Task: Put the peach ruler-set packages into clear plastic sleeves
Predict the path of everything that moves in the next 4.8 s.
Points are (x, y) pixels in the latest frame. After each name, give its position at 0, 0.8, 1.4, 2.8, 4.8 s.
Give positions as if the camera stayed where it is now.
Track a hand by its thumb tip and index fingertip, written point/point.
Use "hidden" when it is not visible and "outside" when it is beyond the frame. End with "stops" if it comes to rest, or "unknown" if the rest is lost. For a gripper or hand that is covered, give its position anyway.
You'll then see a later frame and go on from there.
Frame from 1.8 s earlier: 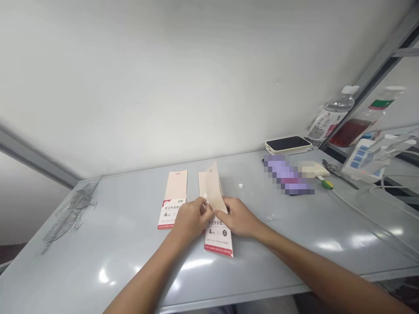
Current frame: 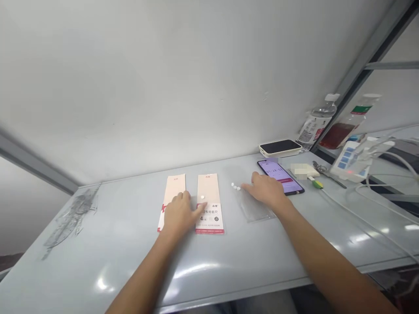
peach ruler-set card: (209, 203) (216, 202) (218, 210) (181, 197) (190, 187)
clear plastic sleeve: (209, 202) (216, 201) (218, 208) (235, 188) (223, 190)
left hand: (201, 202)/(191, 202) (209, 206)/(208, 194) (206, 209)/(213, 208) (175, 185)/(175, 195) (187, 190)/(188, 195)
right hand: (245, 184)/(253, 184) (215, 203)/(213, 209) (216, 203)/(227, 218) (236, 176)/(239, 188) (232, 175)/(224, 181)

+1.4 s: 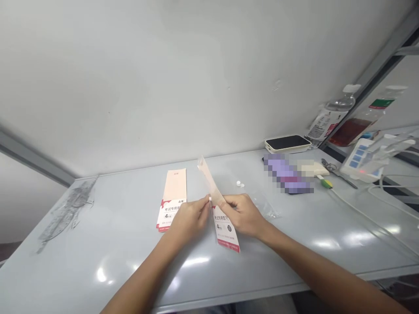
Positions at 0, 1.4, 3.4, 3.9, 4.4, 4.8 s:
peach ruler-set card: (221, 208) (181, 192) (191, 182) (194, 186) (188, 183) (200, 191)
clear plastic sleeve: (220, 206) (238, 185) (227, 187) (229, 201) (226, 201) (232, 193)
left hand: (207, 206)/(215, 205) (175, 181)/(174, 191) (188, 187)/(189, 191) (191, 188)/(191, 193) (186, 187)/(184, 197) (197, 191)/(198, 192)
right hand: (219, 201)/(231, 217) (241, 172)/(242, 185) (237, 171)/(229, 178) (226, 189)/(214, 175) (228, 182)/(213, 173) (233, 179)/(220, 166)

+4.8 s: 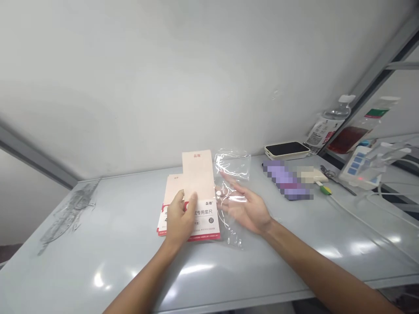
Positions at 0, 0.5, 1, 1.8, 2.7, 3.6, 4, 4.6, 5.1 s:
peach ruler-set card: (172, 194) (172, 194) (172, 194) (172, 194) (172, 194) (172, 194) (172, 194) (173, 204) (169, 194)
peach ruler-set card: (200, 195) (204, 199) (201, 202) (216, 208) (217, 204) (216, 208) (217, 205) (229, 237) (229, 237)
clear plastic sleeve: (261, 209) (261, 209) (261, 209) (261, 209) (261, 209) (261, 209) (261, 209) (259, 204) (258, 197)
clear plastic sleeve: (232, 197) (233, 199) (232, 202) (232, 208) (219, 203) (215, 207) (217, 203) (215, 211) (215, 211)
left hand: (198, 195)/(198, 196) (202, 198)/(184, 180) (200, 200)/(183, 181) (206, 199)/(206, 209) (204, 200)/(198, 210) (209, 202)/(208, 214) (204, 197)/(204, 209) (180, 205)/(163, 209) (172, 192)/(162, 202)
right hand: (233, 183)/(221, 171) (235, 181)/(226, 167) (235, 183)/(225, 167) (224, 190)/(216, 189) (218, 198)/(215, 202) (215, 201)/(212, 205) (218, 197)/(216, 203) (245, 192)/(262, 193) (247, 177)/(258, 183)

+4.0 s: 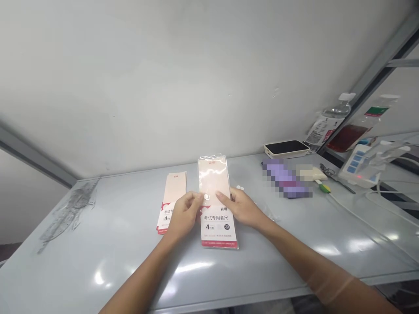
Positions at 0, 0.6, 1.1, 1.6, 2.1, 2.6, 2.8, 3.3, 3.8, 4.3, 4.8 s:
peach ruler-set card: (172, 197) (172, 202) (168, 192) (201, 191) (201, 194) (203, 195) (208, 199) (211, 201) (216, 202) (212, 205) (219, 205)
peach ruler-set card: (216, 203) (228, 235) stops
clear plastic sleeve: (260, 204) (258, 203) (256, 195) (236, 187) (235, 196) (235, 198) (233, 198) (222, 201) (221, 200) (217, 205) (219, 203)
clear plastic sleeve: (217, 201) (221, 223) stops
left hand: (204, 195)/(203, 208) (179, 203)/(163, 208) (171, 191)/(161, 201) (195, 193)/(196, 190) (200, 193)/(188, 176) (201, 195)/(190, 176) (204, 199)/(194, 180) (199, 194)/(198, 180) (200, 202)/(197, 213) (198, 202)/(195, 210) (207, 205)/(203, 215)
right hand: (217, 195)/(216, 201) (245, 190)/(261, 191) (246, 176)/(257, 181) (237, 184)/(244, 187) (236, 189)/(233, 184) (238, 187)/(225, 166) (234, 186)/(220, 170) (218, 195)/(208, 195) (219, 199)/(211, 198) (213, 208)/(207, 206) (214, 209)/(209, 207)

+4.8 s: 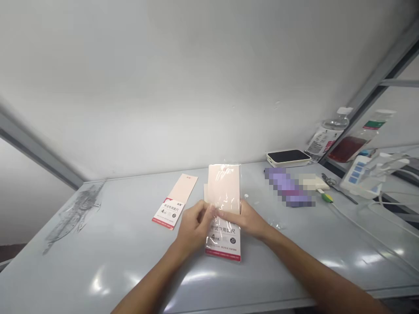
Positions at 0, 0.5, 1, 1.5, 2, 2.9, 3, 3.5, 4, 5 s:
peach ruler-set card: (175, 200) (175, 200) (175, 200) (177, 199) (185, 185) (212, 194) (213, 198) (212, 197) (207, 196) (218, 201)
peach ruler-set card: (224, 210) (224, 214) (219, 216) (212, 238) stops
clear plastic sleeve: (264, 211) (264, 211) (264, 211) (263, 210) (248, 189) (245, 194) (249, 196) (238, 206) (233, 202) (219, 200)
clear plastic sleeve: (224, 208) (225, 212) (219, 214) (211, 236) stops
left hand: (213, 209)/(208, 220) (214, 206)/(215, 219) (213, 205)/(212, 217) (186, 202)/(167, 202) (185, 191)/(184, 192) (210, 204)/(208, 192) (212, 205)/(210, 190) (210, 205)/(203, 187) (203, 197)/(196, 183) (210, 207)/(201, 223)
right hand: (219, 214)/(214, 212) (219, 219)/(212, 216) (217, 217)/(214, 216) (247, 188)/(258, 190) (251, 179)/(260, 186) (251, 191)/(254, 191) (252, 190)/(251, 181) (236, 187)/(220, 189) (229, 196)/(214, 196) (225, 206)/(216, 201)

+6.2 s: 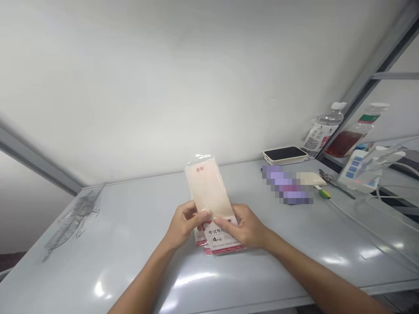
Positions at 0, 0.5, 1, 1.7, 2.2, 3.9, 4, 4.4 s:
peach ruler-set card: (212, 206) (209, 208) (215, 216) (214, 207) (222, 215) (178, 205) (170, 212) (167, 209)
peach ruler-set card: (200, 236) (200, 236) (200, 236) (200, 236) (200, 236) (200, 236) (200, 236) (201, 209)
clear plastic sleeve: (212, 204) (209, 206) (215, 215) (214, 206) (222, 214) (245, 200) (251, 202) (253, 207)
clear plastic sleeve: (200, 236) (200, 236) (200, 236) (200, 236) (200, 236) (200, 236) (200, 236) (200, 210)
left hand: (208, 211)/(209, 211) (209, 217)/(208, 221) (193, 198)/(188, 203) (203, 209)/(202, 216) (209, 216)/(214, 212) (170, 196)/(168, 206) (162, 202)/(159, 209) (197, 206)/(191, 211)
right hand: (217, 220)/(211, 223) (217, 224)/(212, 224) (228, 200)/(244, 214) (221, 202)/(227, 206) (221, 211)/(221, 219) (242, 183)/(247, 197) (248, 185)/(254, 196) (244, 185)/(247, 185)

